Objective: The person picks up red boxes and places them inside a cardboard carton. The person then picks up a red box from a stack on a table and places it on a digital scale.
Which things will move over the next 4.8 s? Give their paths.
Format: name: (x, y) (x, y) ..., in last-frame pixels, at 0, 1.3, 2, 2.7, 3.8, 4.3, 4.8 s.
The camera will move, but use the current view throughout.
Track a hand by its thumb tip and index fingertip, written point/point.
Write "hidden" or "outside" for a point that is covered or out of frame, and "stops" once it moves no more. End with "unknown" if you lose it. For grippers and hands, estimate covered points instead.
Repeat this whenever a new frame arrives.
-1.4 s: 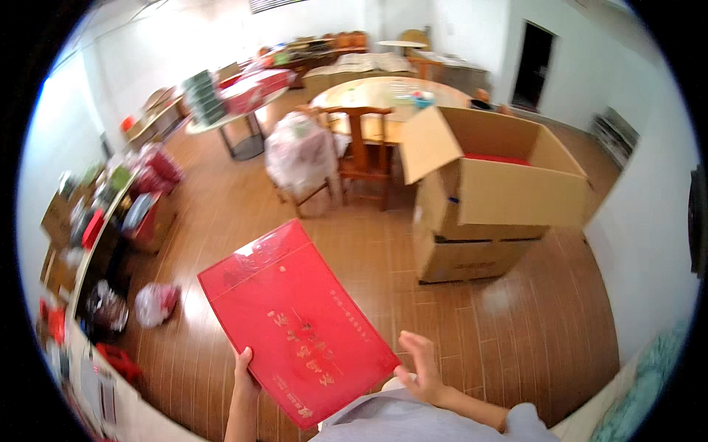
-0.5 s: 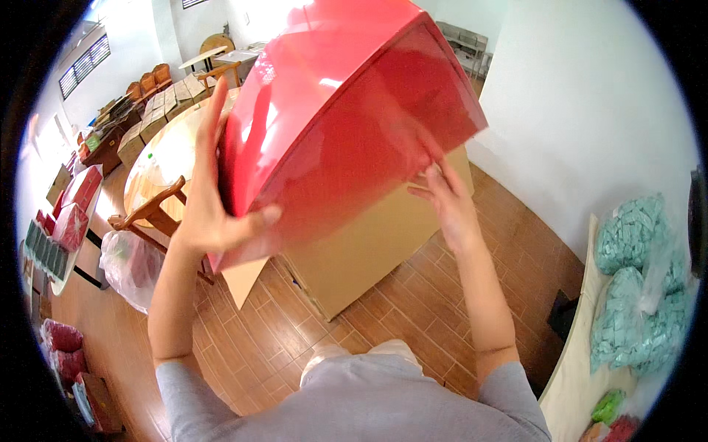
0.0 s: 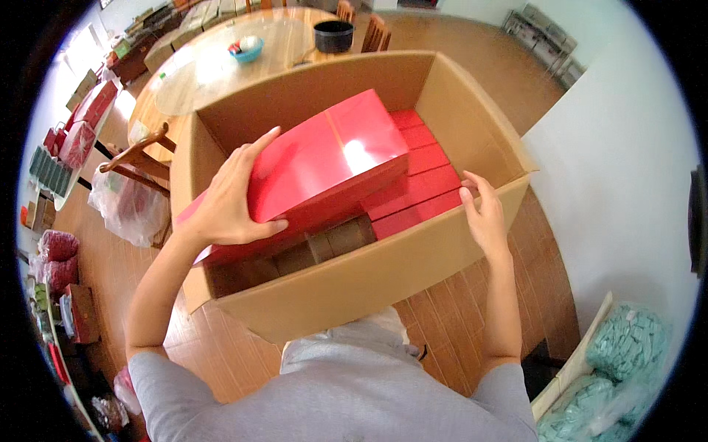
red gift box: (310, 177) (310, 235) (229, 276) hidden hidden hidden hidden
left hand: (276, 222)/(272, 130) (313, 259)/(323, 225) (212, 303)/(196, 280) (193, 435)/(190, 430) outside outside outside
right hand: (462, 191)/(465, 176) (452, 186)/(448, 181) (255, 287)/(243, 286) (164, 425)/(159, 426) unknown

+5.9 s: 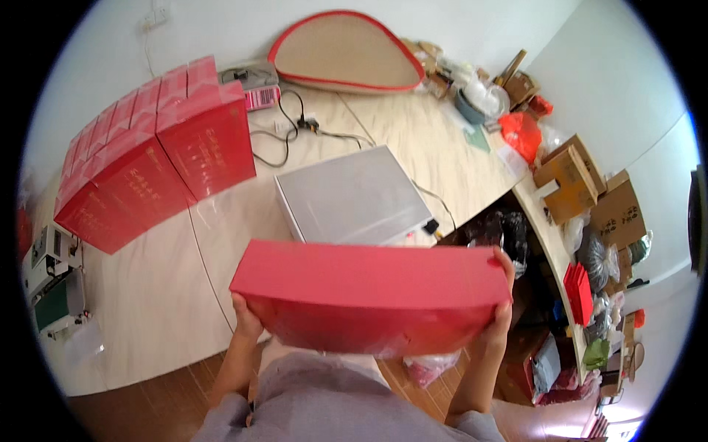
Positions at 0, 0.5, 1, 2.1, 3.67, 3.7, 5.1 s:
red gift box: (371, 296) (372, 189) (363, 183) (355, 177) (365, 180) (367, 179) (315, 157)
left hand: (227, 294)/(254, 265) (277, 223)/(268, 186) (300, 206)/(280, 175) (297, 182)/(273, 169) (303, 187)/(277, 173) (307, 186)/(281, 171) (268, 146)/(253, 139)
right hand: (502, 307)/(495, 254) (472, 161)/(454, 146) (450, 145)/(433, 134) (446, 146)/(429, 136) (452, 144)/(428, 138) (454, 145)/(431, 138) (395, 183)/(388, 141)

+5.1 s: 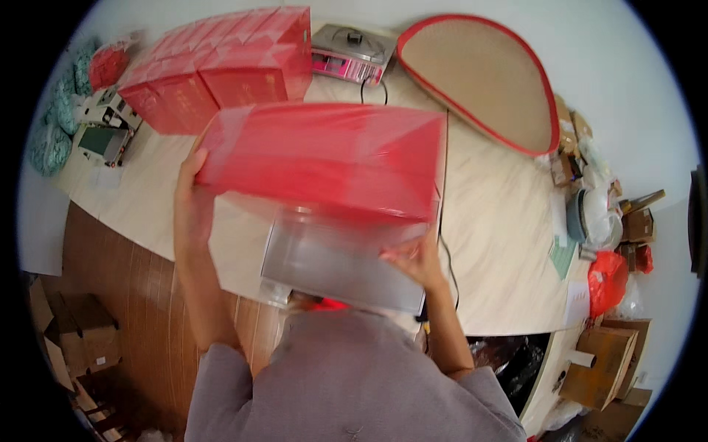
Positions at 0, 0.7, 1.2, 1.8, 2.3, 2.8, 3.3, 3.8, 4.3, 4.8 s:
red gift box: (326, 168) (379, 182) (381, 184) (384, 184) (382, 181) (382, 179) (378, 176) (374, 174) (384, 177) (360, 210)
left hand: (196, 151)/(216, 128) (278, 150)/(289, 107) (273, 146)/(285, 104) (273, 145)/(288, 101) (274, 145)/(289, 99) (274, 146)/(290, 100) (275, 146)/(291, 96) (278, 149)/(296, 97) (273, 198)/(289, 153) (414, 263)/(431, 188)
right hand: (379, 259)/(412, 204) (454, 240)/(458, 198) (494, 209)/(471, 178) (495, 210)/(474, 178) (496, 213)/(475, 178) (496, 214)/(475, 179) (497, 216)/(477, 182) (500, 218)/(479, 183) (488, 213)/(476, 184) (457, 266)/(461, 249)

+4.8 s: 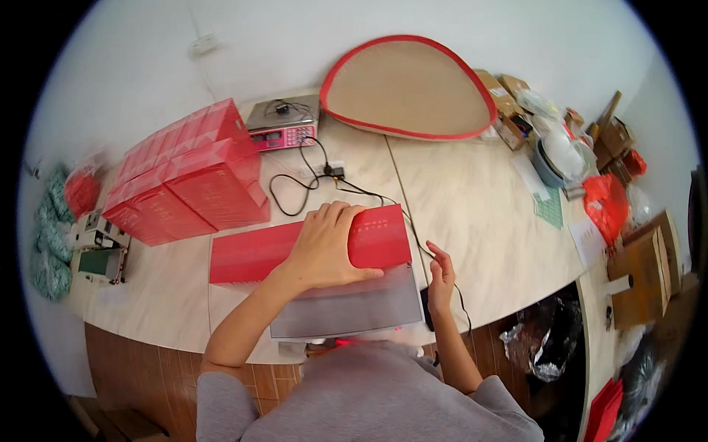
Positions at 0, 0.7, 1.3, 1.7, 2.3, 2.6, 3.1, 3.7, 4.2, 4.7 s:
red gift box: (310, 245) (314, 252) (351, 243) (292, 258) (317, 246) (332, 245) (257, 259) (307, 227) (336, 225) (328, 223)
left hand: (373, 271)/(359, 206) (291, 237)/(271, 196) (274, 265)/(268, 239) (213, 285)/(210, 263) (223, 267)/(233, 247) (243, 262)/(258, 255) (206, 292)/(216, 293) (217, 236)/(213, 204) (248, 231)/(245, 195) (237, 228)/(247, 202)
right hand: (431, 262)/(428, 246) (450, 252)/(441, 233) (475, 228)/(473, 203) (393, 245)/(396, 216) (424, 245)/(434, 211) (440, 245)/(440, 214) (347, 258)/(347, 225) (381, 283)/(391, 232) (388, 285)/(394, 240) (415, 222)/(425, 172)

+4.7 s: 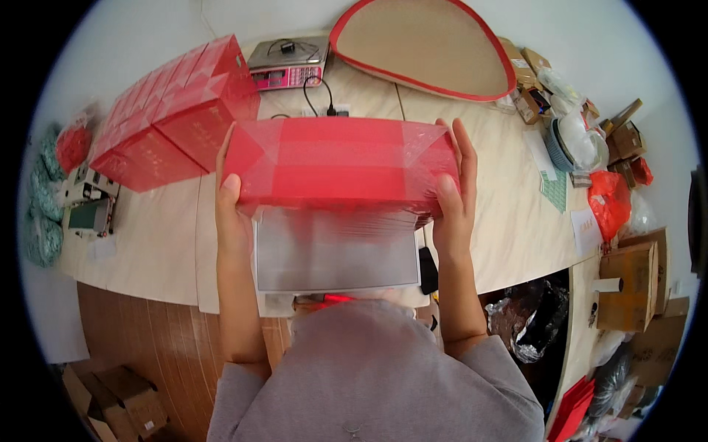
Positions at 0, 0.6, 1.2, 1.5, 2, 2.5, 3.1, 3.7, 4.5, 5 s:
red gift box: (341, 171) (340, 163) (341, 163) (340, 164) (341, 160) (338, 155) (347, 178) (332, 178) (284, 207) (253, 254)
left hand: (228, 170)/(243, 140) (227, 166)/(246, 133) (221, 172)/(244, 140) (219, 172)/(243, 140) (221, 169)/(242, 135) (233, 170)/(245, 123) (229, 179)/(243, 126) (211, 182)/(229, 129) (173, 229)/(199, 194) (207, 310)/(205, 281)
right hand: (443, 183)/(455, 128) (443, 177)/(441, 130) (447, 178)/(435, 142) (446, 179)/(434, 144) (449, 175)/(434, 144) (455, 180)/(437, 142) (415, 245)/(418, 218) (400, 243)/(403, 206) (329, 269)/(357, 193) (333, 280)/(336, 224)

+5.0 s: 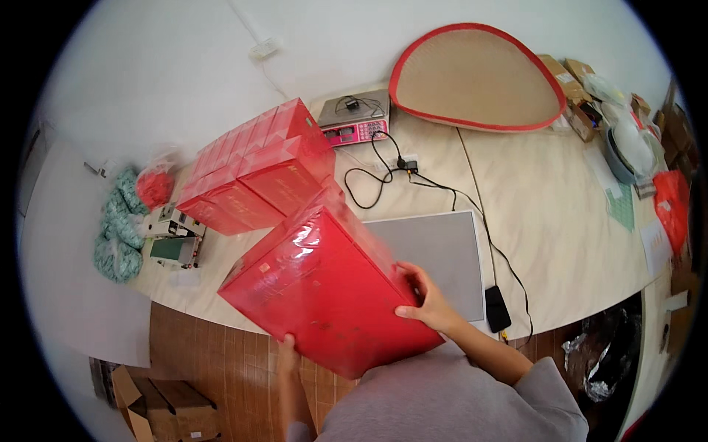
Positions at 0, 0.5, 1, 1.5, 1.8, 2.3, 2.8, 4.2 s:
red gift box: (326, 290) (310, 304) (339, 303) (355, 283) (357, 279) (265, 279) (287, 296) (431, 281)
left hand: (282, 334)/(284, 312) (276, 333)/(241, 309) (331, 341)/(313, 298) (343, 307)/(332, 261) (345, 291)/(333, 243) (198, 321)/(204, 293) (239, 314)/(245, 292) (403, 329)/(424, 319)
right hand: (393, 312)/(399, 264) (425, 314)/(426, 290) (479, 306)/(478, 288) (497, 308)/(493, 292) (493, 312)/(489, 295) (388, 324)/(378, 317) (395, 349)/(382, 328) (465, 293)/(488, 181)

